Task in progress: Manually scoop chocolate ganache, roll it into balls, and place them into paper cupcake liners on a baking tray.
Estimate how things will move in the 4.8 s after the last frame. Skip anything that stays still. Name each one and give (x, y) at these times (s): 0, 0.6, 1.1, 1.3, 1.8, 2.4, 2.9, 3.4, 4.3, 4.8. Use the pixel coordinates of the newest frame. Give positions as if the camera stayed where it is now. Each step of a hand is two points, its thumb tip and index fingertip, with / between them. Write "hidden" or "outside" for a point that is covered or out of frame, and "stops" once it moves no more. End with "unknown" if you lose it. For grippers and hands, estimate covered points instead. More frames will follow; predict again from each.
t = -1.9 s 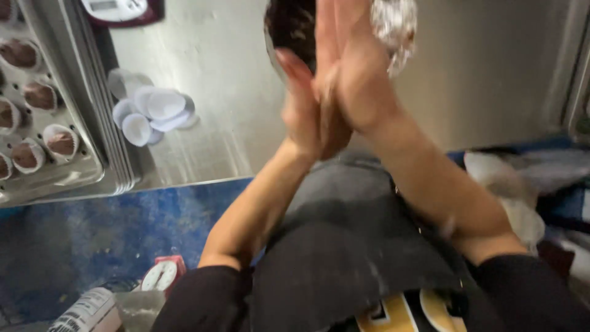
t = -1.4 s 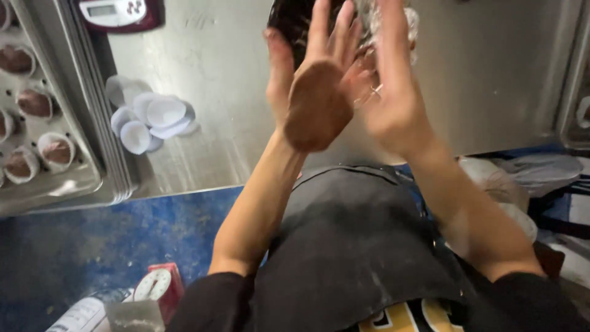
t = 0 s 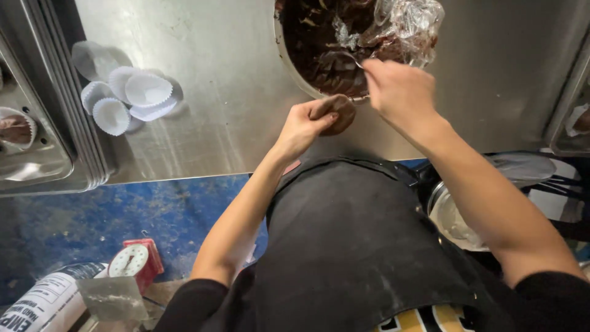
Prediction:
brown chocolate dough ball: (336, 114) (335, 117) (322, 107) (331, 103) (320, 79) (298, 105) (302, 108) (306, 86) (330, 77) (355, 96)
metal spoon: (348, 59) (361, 55) (339, 66) (365, 82) (364, 92) (356, 66) (333, 80) (332, 95) (426, 72) (426, 72)
left hand: (333, 116)/(339, 101) (333, 113)/(341, 103) (320, 105)/(327, 96) (315, 91)/(331, 84) (292, 72)/(311, 62) (283, 94)/(296, 83) (293, 100)/(303, 88) (287, 79)/(306, 69) (331, 79)/(331, 54) (353, 100)/(362, 75)
right hand: (369, 73)/(366, 70) (376, 65)/(369, 61) (361, 70)/(351, 73) (386, 95)/(376, 88) (380, 118)/(370, 97) (363, 77)/(360, 71) (345, 80)/(341, 75) (354, 123)/(343, 104) (360, 88)/(364, 81) (376, 101)/(383, 79)

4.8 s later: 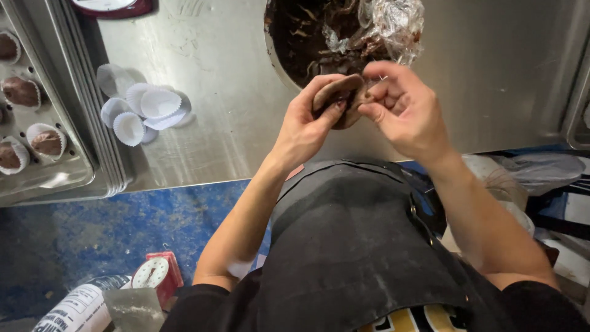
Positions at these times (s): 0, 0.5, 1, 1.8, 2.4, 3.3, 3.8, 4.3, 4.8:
brown chocolate dough ball: (341, 100) (330, 116) (337, 110) (323, 120) (335, 118) (312, 143) (320, 117) (302, 123) (179, 164)
left hand: (341, 103)/(348, 79) (339, 113)/(352, 96) (319, 102)/(340, 87) (333, 115)/(347, 97) (330, 98)/(336, 73) (316, 92)/(356, 95) (288, 72)/(338, 80) (305, 76)/(343, 88) (296, 96)/(329, 88)
right hand: (361, 103)/(366, 82) (354, 113)/(353, 100) (352, 119)/(353, 111) (344, 127)/(345, 114) (344, 124)/(346, 103) (351, 124)/(351, 105) (351, 109)/(354, 103) (344, 111)/(347, 101) (331, 121)/(327, 114)

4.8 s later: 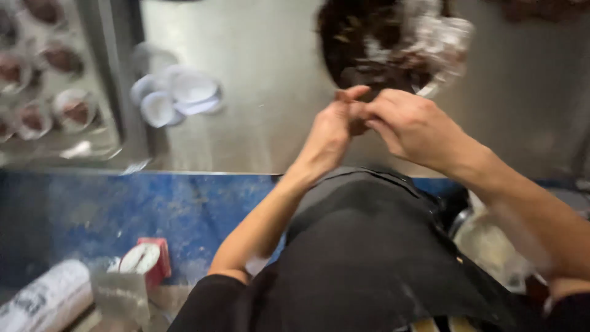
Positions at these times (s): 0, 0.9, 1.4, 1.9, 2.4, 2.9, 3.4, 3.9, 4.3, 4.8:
brown chocolate dough ball: (358, 116) (395, 117) (421, 127) (528, 117) (519, 98) (576, 30) (526, 63) (537, 82) stops
brown chocolate dough ball: hidden hidden hidden hidden hidden outside outside (533, 45) (480, 103) (434, 131)
white paper cupcake liner: (200, 105) (262, 102) (395, 116) (514, 107) (574, 40) (555, 36) (514, 66) (536, 87) stops
left hand: (338, 93)/(365, 91) (269, 120)/(269, 119) (344, 105)/(381, 100) (485, 215)/(534, 166) (571, 232)/outside (564, 194)/(585, 169) (571, 178)/(580, 161) (557, 171)/(572, 149) (424, 38)/(453, 31) (373, 42)/outside
right hand: (369, 122)/(366, 115) (386, 131)/(395, 101) (397, 144)/(420, 108) (494, 116)/(531, 99) (499, 101)/(523, 88) (566, 38)/(579, 24) (513, 73)/(539, 52) unknown

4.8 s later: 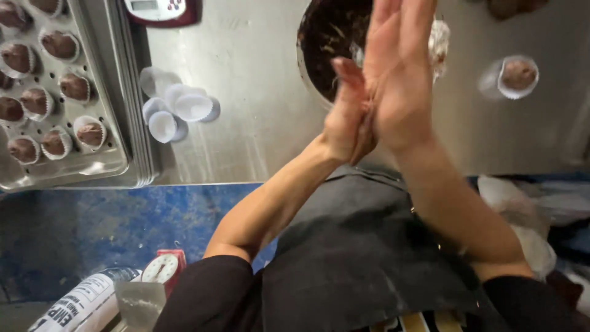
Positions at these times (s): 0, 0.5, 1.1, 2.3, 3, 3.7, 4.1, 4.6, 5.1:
brown chocolate dough ball: (368, 127) (361, 112) (316, 151) (352, 128) (326, 94) (304, 123) (310, 91) (346, 95) (354, 113)
metal spoon: (401, 89) (401, 89) (402, 96) (386, 101) (369, 107) (338, 93) (391, 101) (394, 93) (394, 93)
left hand: (313, 54)/outside (303, 59)/(346, 19) (317, 142)/(325, 140) (348, 121)/(359, 116) (308, 87)/(321, 84) (292, 114)/(304, 106) (301, 89)/(311, 79) (340, 98)/(341, 74) (355, 117)/(364, 92)
right hand: (373, 69)/(423, 3) (367, 118)/(373, 92) (402, 116)/(408, 100) (406, 106)/(397, 101) (394, 129)/(380, 109) (356, 100)/(350, 93) (402, 117)/(397, 103) (365, 110)/(369, 100) (376, 121)/(381, 116)

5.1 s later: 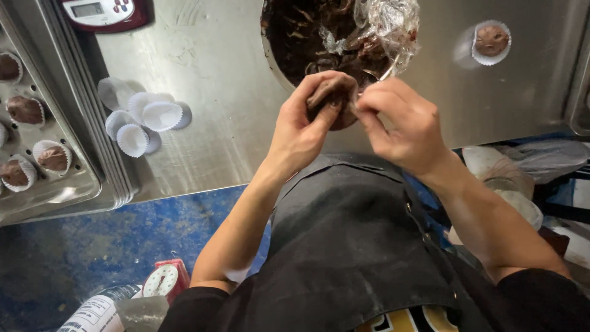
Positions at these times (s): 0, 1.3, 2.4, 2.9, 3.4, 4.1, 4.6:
brown chocolate dough ball: (335, 100) (346, 106) (342, 104) (333, 97) (334, 102) (320, 110) (308, 117)
left hand: (336, 103)/(343, 76) (326, 94)/(344, 74) (311, 85)/(350, 89) (292, 74)/(343, 77) (306, 84)/(341, 85) (285, 80)/(322, 77) (265, 89)/(309, 100)
right hand: (359, 106)/(363, 100) (352, 119)/(353, 92) (356, 109)/(356, 94) (349, 102)/(354, 92) (347, 104)/(350, 99) (319, 120)/(321, 102) (296, 143)/(288, 102)

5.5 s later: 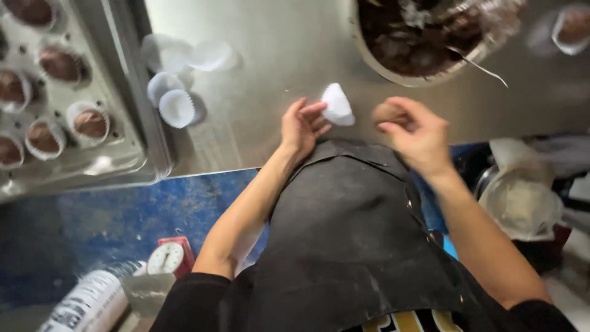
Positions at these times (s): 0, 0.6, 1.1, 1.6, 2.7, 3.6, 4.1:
brown chocolate dough ball: (389, 115) (332, 108) (497, 93) (460, 96) stops
brown chocolate dough ball: hidden hidden hidden outside (352, 89) (359, 136) (362, 113)
metal spoon: (479, 66) (479, 66) (479, 66) (479, 66) (479, 66) (416, 72) (377, 60)
white paper cupcake liner: (337, 104) (326, 103) (515, 81) (473, 90) stops
white paper cupcake liner: (210, 55) (210, 55) outside outside stops
left hand: (303, 99)/(327, 106) (293, 84)/(312, 81) (220, 2)/outside (295, 34)/(304, 16) (292, 26)/outside (362, 147)/(362, 142) (355, 109)/(359, 110)
right hand: (384, 124)/(388, 99) (329, 120)/(324, 102) (477, 98)/(501, 82) outside (336, 57)/outside (426, 83)/(430, 72) (397, 73)/(400, 76)

